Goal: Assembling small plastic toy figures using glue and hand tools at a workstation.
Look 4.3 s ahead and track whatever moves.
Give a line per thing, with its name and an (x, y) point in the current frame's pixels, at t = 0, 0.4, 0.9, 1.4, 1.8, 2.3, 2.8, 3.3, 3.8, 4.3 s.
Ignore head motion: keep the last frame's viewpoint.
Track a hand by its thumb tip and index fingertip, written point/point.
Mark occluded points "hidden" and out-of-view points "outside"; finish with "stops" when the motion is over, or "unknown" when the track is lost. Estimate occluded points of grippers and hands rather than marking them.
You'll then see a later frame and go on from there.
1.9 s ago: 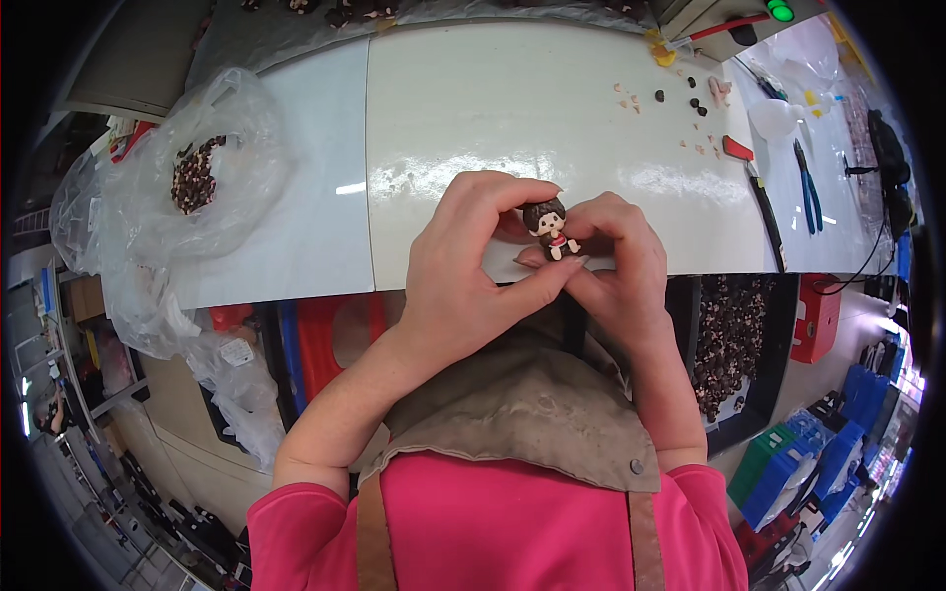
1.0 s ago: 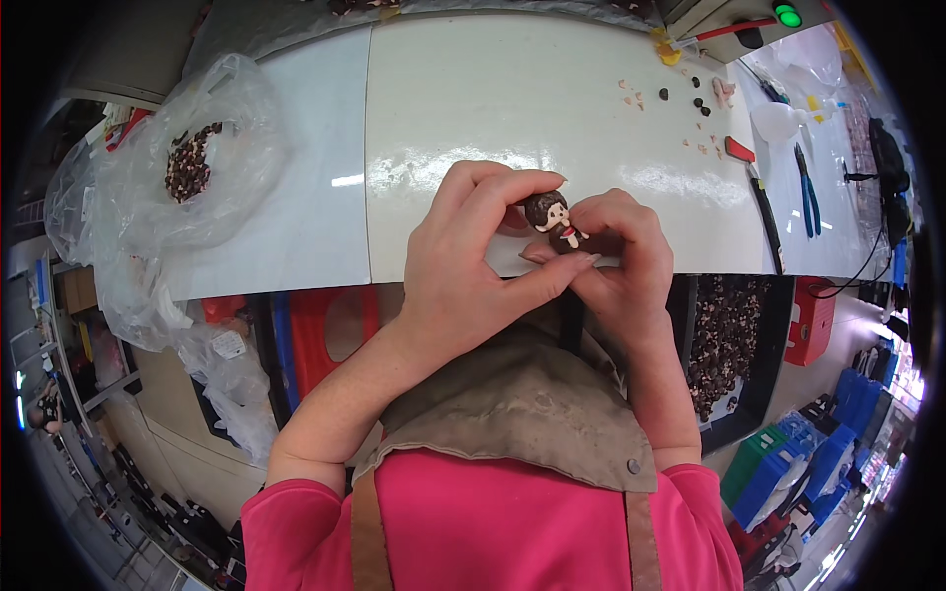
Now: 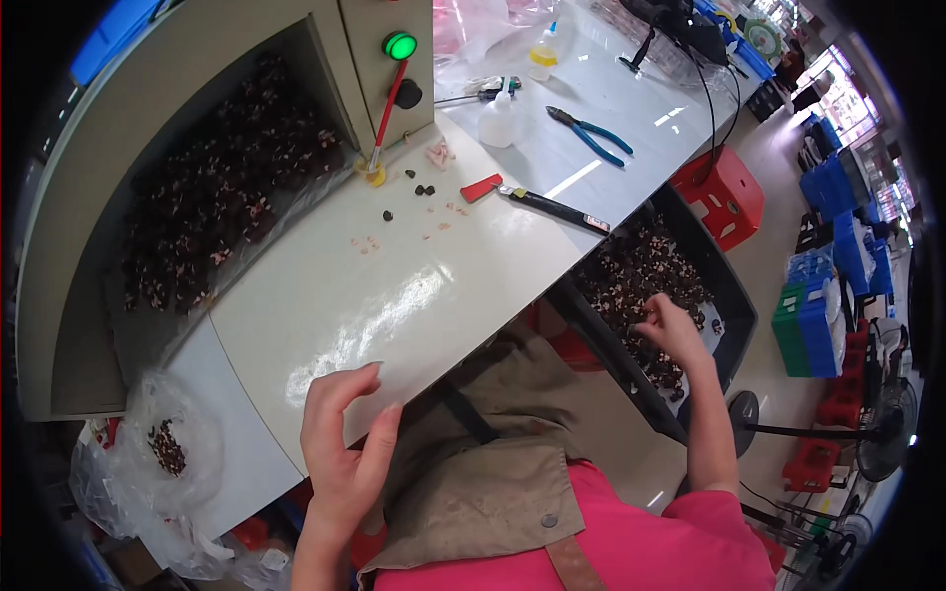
small crumpled pink scrap: (439, 152) (439, 152) (493, 106) (565, 56) (542, 54) (536, 56) (532, 52) (542, 37) (532, 53) (545, 17)
left hand: (390, 410)/(372, 374) (467, 355)/(472, 321) (472, 194)/(475, 160) (525, 83)/(506, 65) (525, 73)/(513, 68) (525, 71)/(517, 69) (528, 72)/(523, 74) (533, 75)/(528, 78) (517, 74)/(512, 72) (514, 72)/(507, 71)
right hand: (643, 327)/(652, 313) (550, 212)/(542, 204) (451, 153)/(445, 146) (578, 56)/(569, 44) (540, 52)/(537, 40) (532, 59)/(523, 51) (537, 52)/(525, 49) (555, 35)/(540, 33) (539, 57)/(527, 47) (550, 22)/(541, 26)

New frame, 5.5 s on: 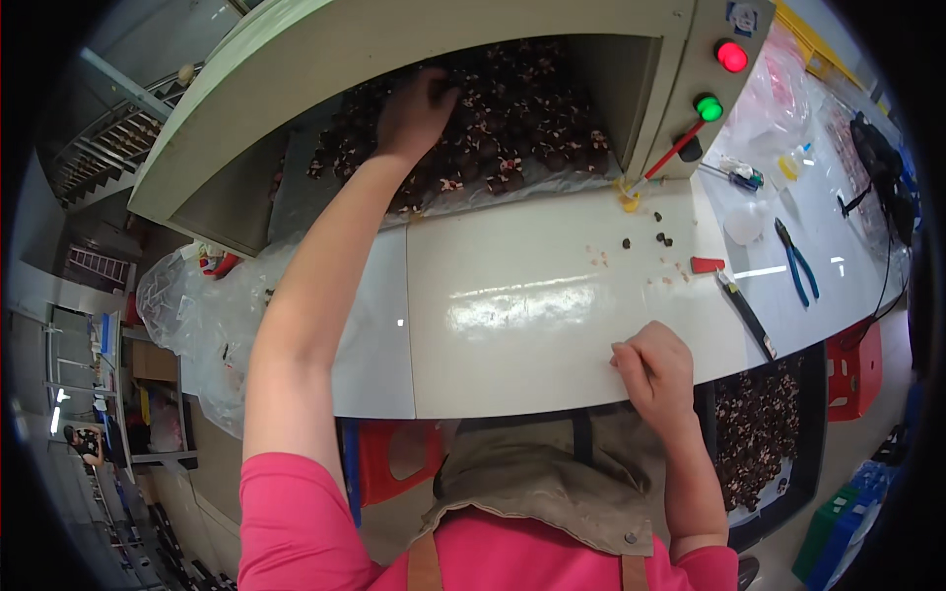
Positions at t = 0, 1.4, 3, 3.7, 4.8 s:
left hand: (456, 91)/(442, 78) (520, 469)/(526, 424) (499, 432)/(518, 422) (500, 425)/(529, 425) (498, 433)/(516, 413)
right hand: (615, 351)/(626, 361) (545, 459)/(543, 434) (536, 462)/(539, 444) (532, 462)/(534, 434) (540, 457)/(538, 443)

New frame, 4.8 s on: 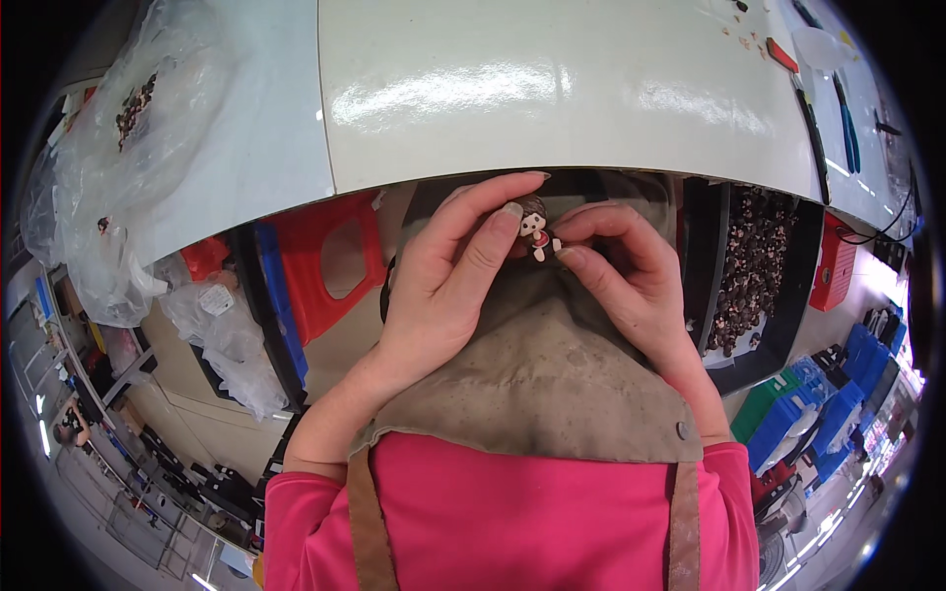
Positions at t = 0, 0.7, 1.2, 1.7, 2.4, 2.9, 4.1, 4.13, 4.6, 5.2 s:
small brown monkey figurine: (535, 230) (535, 230) (533, 230) (534, 245) (517, 231) (511, 231) stops
left hand: (505, 217)/(528, 181) (504, 215)/(532, 176) (517, 229)/(530, 179) (523, 235)/(540, 198) (494, 226)/(514, 187) (498, 236)/(508, 187) (497, 237)/(510, 190) (496, 236)/(509, 189) (495, 240)/(503, 189) (496, 250)/(504, 202)
right hand: (567, 260)/(566, 235) (561, 259)/(567, 233) (565, 259)/(563, 238) (567, 276)/(557, 257) (542, 265)/(543, 235) (543, 263)/(544, 237) (543, 263)/(546, 234) (543, 262)/(545, 234) (538, 264)/(537, 237) (535, 243)/(535, 236)

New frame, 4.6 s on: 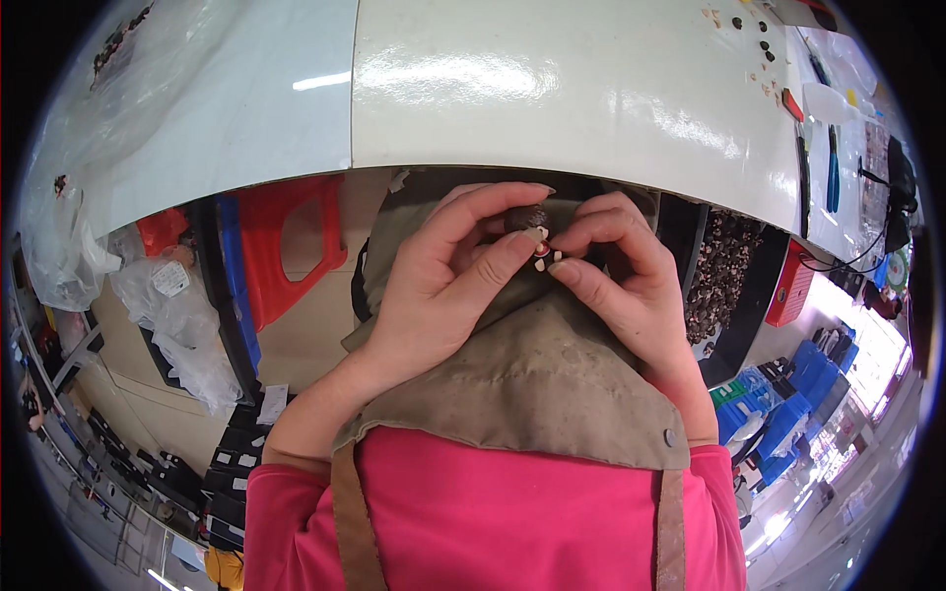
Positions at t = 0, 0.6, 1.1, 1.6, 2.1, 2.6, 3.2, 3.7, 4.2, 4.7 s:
left hand: (525, 242)/(534, 188) (522, 252)/(538, 202) (519, 245)/(537, 195) (517, 242)/(536, 194) (517, 256)/(541, 208) unknown
right hand: (560, 271)/(565, 243) (563, 250)/(558, 241) (567, 261)/(567, 240) (562, 278)/(572, 243) (558, 283)/(571, 245) (563, 277)/(564, 235) (557, 282)/(559, 242) (558, 249)/(546, 271) (571, 240)/(558, 282) (567, 226)/(545, 273)

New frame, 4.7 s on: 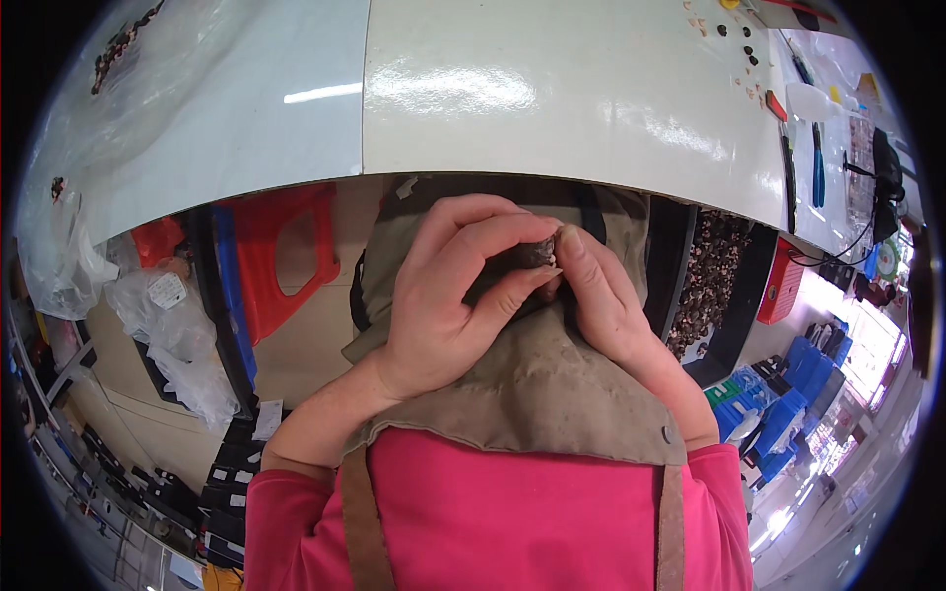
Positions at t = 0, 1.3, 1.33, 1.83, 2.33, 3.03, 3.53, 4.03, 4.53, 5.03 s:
small brown monkey figurine: (538, 253) (521, 234) (522, 231) (522, 265) (506, 273) (507, 271) (498, 271) (486, 274) (481, 274) (487, 260)
blue-handled cutting pliers: (817, 164) (817, 164) (817, 164) (810, 160) (841, 221) (573, 286) (558, 283) (552, 284) (548, 283) (545, 277)
left hand: (527, 271)/(533, 226) (529, 251)/(524, 197) (526, 251)/(520, 198) (525, 272)/(522, 241) (526, 283)/(533, 238) (511, 271)/(530, 244) (509, 276)/(522, 246) (499, 283)/(516, 256) (495, 282)/(514, 256) (497, 271)/(511, 226)
right hand: (568, 231)/(547, 278) (568, 243)/(558, 283) (568, 248)/(558, 286) (822, 184)/(824, 188) (837, 224)/(840, 213) (611, 316)/(604, 290) (596, 313)/(584, 285) (594, 308)/(579, 281) (595, 309)/(578, 279) (578, 311)/(557, 285)

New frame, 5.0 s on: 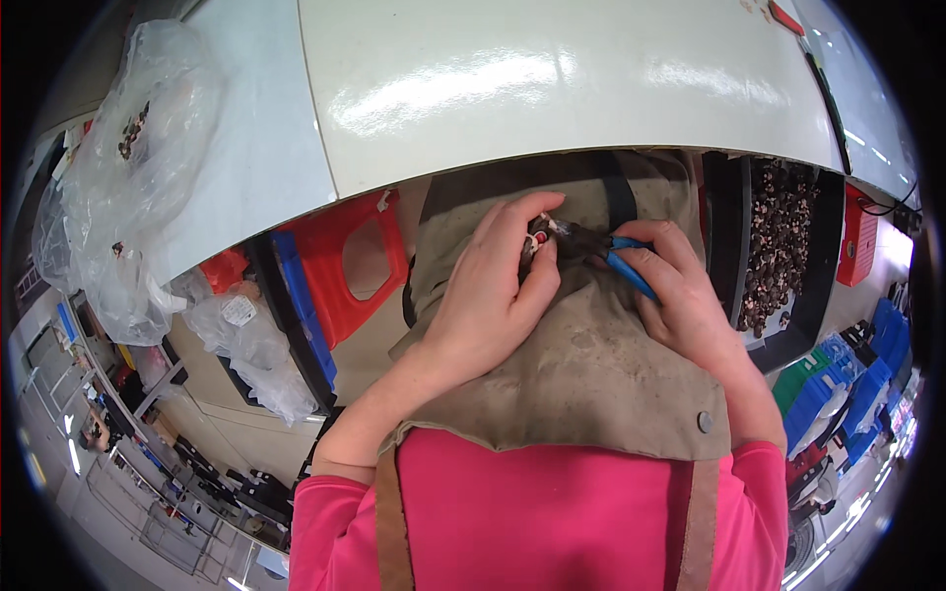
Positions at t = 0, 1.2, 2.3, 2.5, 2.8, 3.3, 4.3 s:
small brown monkey figurine: (535, 238) (557, 245) (550, 260) (544, 289) (538, 307) (548, 346) (579, 276)
blue-handled cutting pliers: (606, 250) (613, 273) (615, 275) (619, 298) (625, 316) (622, 353) (651, 288)
left hand: (547, 248)/(555, 198) (568, 255)/(574, 206) (567, 267)/(572, 222) (571, 294)/(598, 241) (573, 318)/(611, 254) (583, 367)/(617, 289) (590, 234)/(613, 227)
right hand: (646, 283)/(618, 257) (602, 302)/(583, 287) (618, 295)/(615, 255) (624, 319)/(614, 290) (623, 360)/(601, 330) (608, 383)/(587, 343) (626, 326)/(612, 293)

